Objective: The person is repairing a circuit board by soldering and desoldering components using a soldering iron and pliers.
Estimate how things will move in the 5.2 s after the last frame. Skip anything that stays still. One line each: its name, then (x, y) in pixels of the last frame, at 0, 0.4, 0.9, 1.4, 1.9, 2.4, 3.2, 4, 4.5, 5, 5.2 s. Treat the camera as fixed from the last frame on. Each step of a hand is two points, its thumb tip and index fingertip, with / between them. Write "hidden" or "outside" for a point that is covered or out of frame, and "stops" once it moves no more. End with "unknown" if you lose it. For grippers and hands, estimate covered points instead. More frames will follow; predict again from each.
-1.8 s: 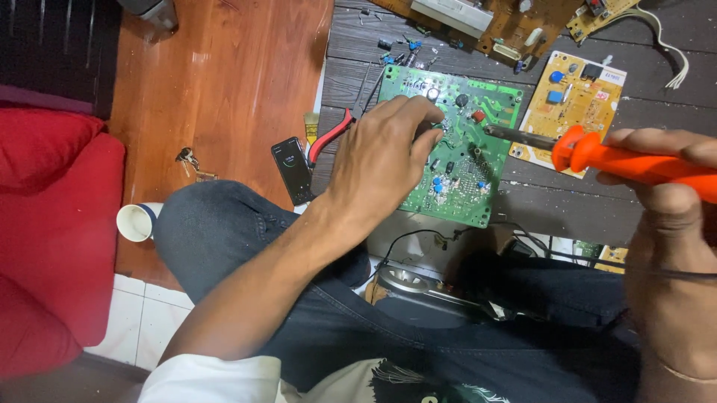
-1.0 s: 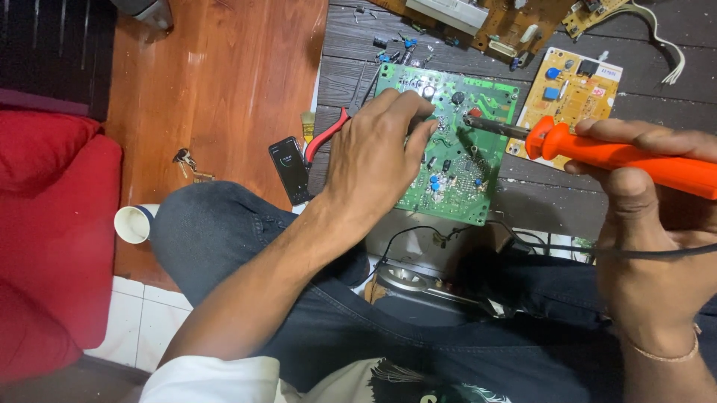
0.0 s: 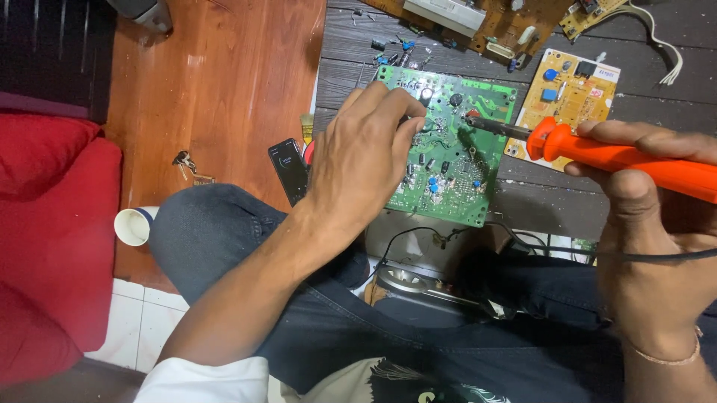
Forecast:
orange soldering iron: (569, 146) (569, 146) (568, 147) (565, 145) (550, 144) (542, 144) (538, 145) stops
left hand: (418, 120)/(416, 118) (421, 134)/(424, 121) (380, 123)/(404, 118) (395, 135)/(407, 139) (415, 126)/(408, 131) (417, 120)/(409, 133) (419, 122)/(409, 133) (383, 141)/(409, 137) (386, 139)/(408, 135) stops
right hand: (628, 172)/(651, 145) (629, 172)/(651, 148) (628, 174)/(653, 146) (628, 174)/(650, 149) (602, 164)/(631, 144) (595, 163)/(620, 142) (586, 161)/(614, 142) (580, 163)/(606, 140) (582, 160)/(610, 139) (581, 164)/(604, 141) (579, 162)/(604, 142)

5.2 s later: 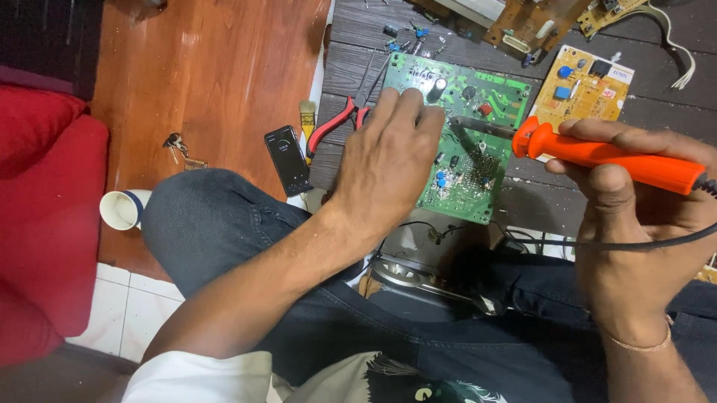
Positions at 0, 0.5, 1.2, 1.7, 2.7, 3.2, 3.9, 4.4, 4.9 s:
left hand: (399, 128)/(423, 128) (394, 134)/(428, 123) (394, 136)/(416, 132) (402, 137)/(427, 108) (386, 142)/(411, 131) (382, 145)/(411, 132) (388, 134)/(408, 127) (413, 121)/(412, 125) (380, 143)/(412, 131)
right hand: (603, 162)/(628, 143) (607, 161)/(630, 140) (601, 161)/(628, 142) (606, 162)/(632, 143) (625, 164)/(645, 143) (615, 163)/(635, 139) (608, 163)/(631, 139) (607, 165)/(627, 140) (620, 162)/(636, 138)

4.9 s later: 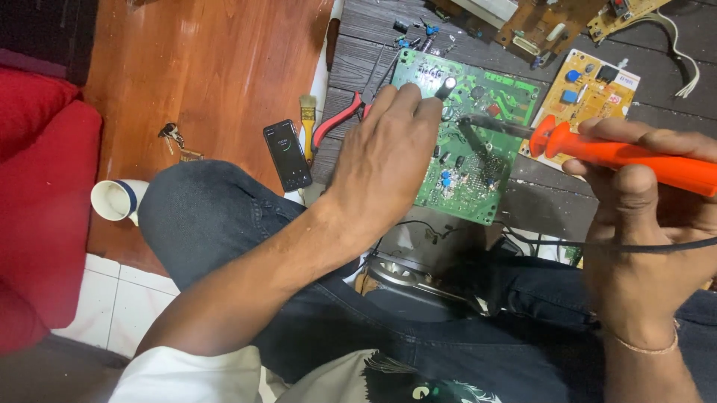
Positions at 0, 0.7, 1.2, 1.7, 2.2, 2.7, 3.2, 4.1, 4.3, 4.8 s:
left hand: (388, 140)/(421, 128) (401, 128)/(420, 123) (403, 124)/(423, 117) (412, 134)/(432, 112) (405, 123)/(426, 127) (401, 121)/(425, 128) (403, 127)/(428, 117) (396, 127)/(416, 126) stops

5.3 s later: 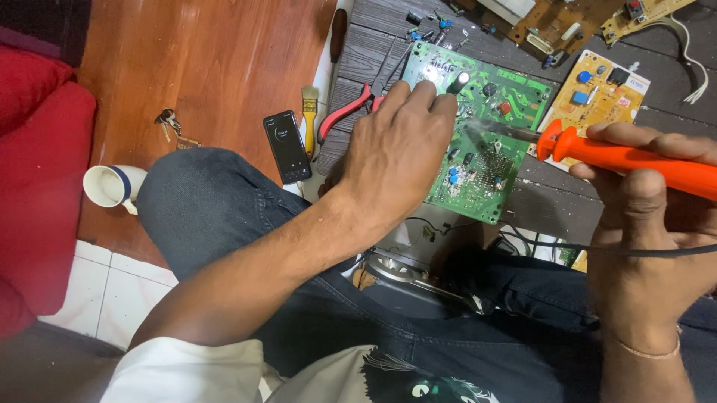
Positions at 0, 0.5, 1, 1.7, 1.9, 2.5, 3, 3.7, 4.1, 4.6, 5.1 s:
orange soldering iron: (579, 148) (581, 148) (578, 147) (578, 148) (580, 148) (582, 149) (580, 150) (582, 150) (591, 149) (593, 149) (615, 156)
left hand: (414, 124)/(434, 118) (416, 127)/(435, 125) (418, 129)/(442, 116) (411, 127)/(439, 123) (411, 128)/(439, 116) (415, 122)/(448, 113) (416, 127)/(457, 110) (416, 123)/(456, 110) (414, 124)/(459, 115) (429, 104)/(426, 92) (454, 129)/(438, 116)
right hand: (645, 171)/(662, 149) (649, 174)/(664, 151) (645, 173)/(660, 150) (643, 172)/(659, 149) (649, 172)/(663, 151) (651, 175)/(668, 151) (648, 174)/(662, 148) (653, 175)/(667, 151) (669, 175)/(678, 145) (668, 180)/(675, 145) (694, 191)/(701, 155)

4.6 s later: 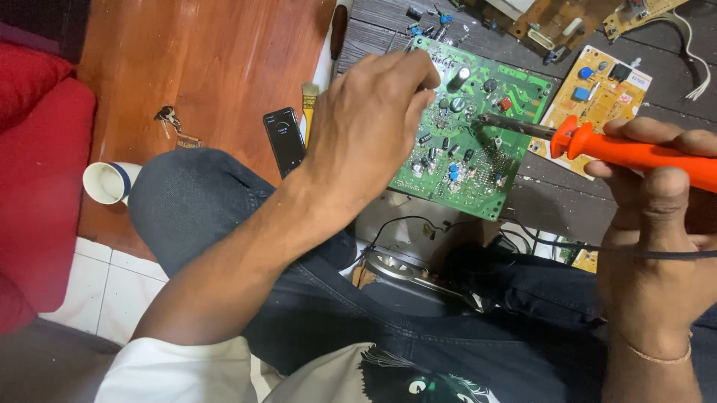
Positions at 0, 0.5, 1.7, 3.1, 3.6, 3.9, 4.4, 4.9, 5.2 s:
orange soldering iron: (594, 144) (616, 152) (628, 155) (632, 140) (621, 139) (615, 144) (631, 151) (655, 145) (683, 134)
small green capacitor: (457, 105) hidden hidden (555, 172) (554, 181) (555, 200) (573, 211) (589, 206) (565, 151)
left hand: (429, 99)/(427, 87) (454, 124)/(438, 111) (461, 120)/(458, 118) (546, 172)/(547, 164) (546, 180)/(550, 174) (546, 195)/(552, 189) (557, 208)/(569, 198) (564, 203)/(576, 189) (547, 162)/(549, 145)
right hand: (670, 175)/(677, 140) (696, 186)/(703, 150) (710, 188)/(716, 154) (563, 190)/(572, 188) (582, 202)/(559, 194) (587, 209)/(571, 213) (599, 218)/(590, 220) (618, 219)/(615, 208) (628, 200)/(643, 183)

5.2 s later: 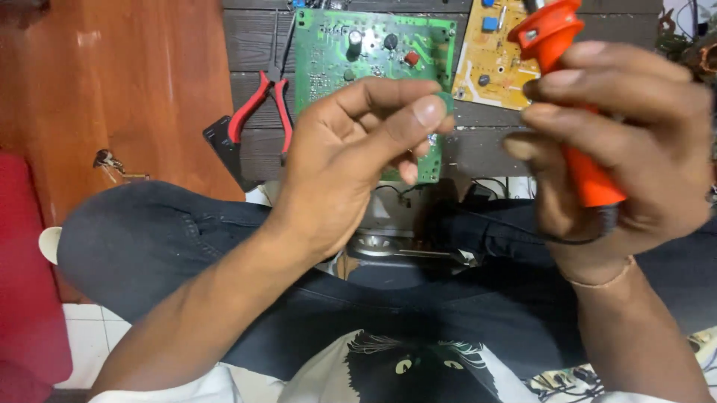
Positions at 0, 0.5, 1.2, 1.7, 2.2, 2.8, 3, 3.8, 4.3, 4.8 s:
orange soldering iron: (555, 54) (517, 67) (497, 66) (518, 62) (513, 76) (502, 79) (496, 79) (484, 84) stops
small green capacitor: (445, 104) (461, 131) (455, 128) hidden hidden hidden hidden hidden hidden hidden
left hand: (430, 121)/(434, 101) (447, 144)/(453, 126) (439, 136)/(452, 125) (348, 72)/(349, 64) (366, 72)/(365, 58) (366, 73)/(364, 63) (365, 72)/(363, 65) (364, 72)/(362, 66) (365, 73)/(360, 68) (364, 72)/(362, 75)
right hand: (520, 141)/(533, 117) (484, 143)/(498, 128) (479, 128)/(488, 128) (519, 100)/(545, 100) (542, 92)/(581, 77) (537, 89)/(573, 59) (530, 91)/(570, 62) (520, 94)/(546, 62) (518, 97)/(542, 66) (520, 99)/(548, 68)

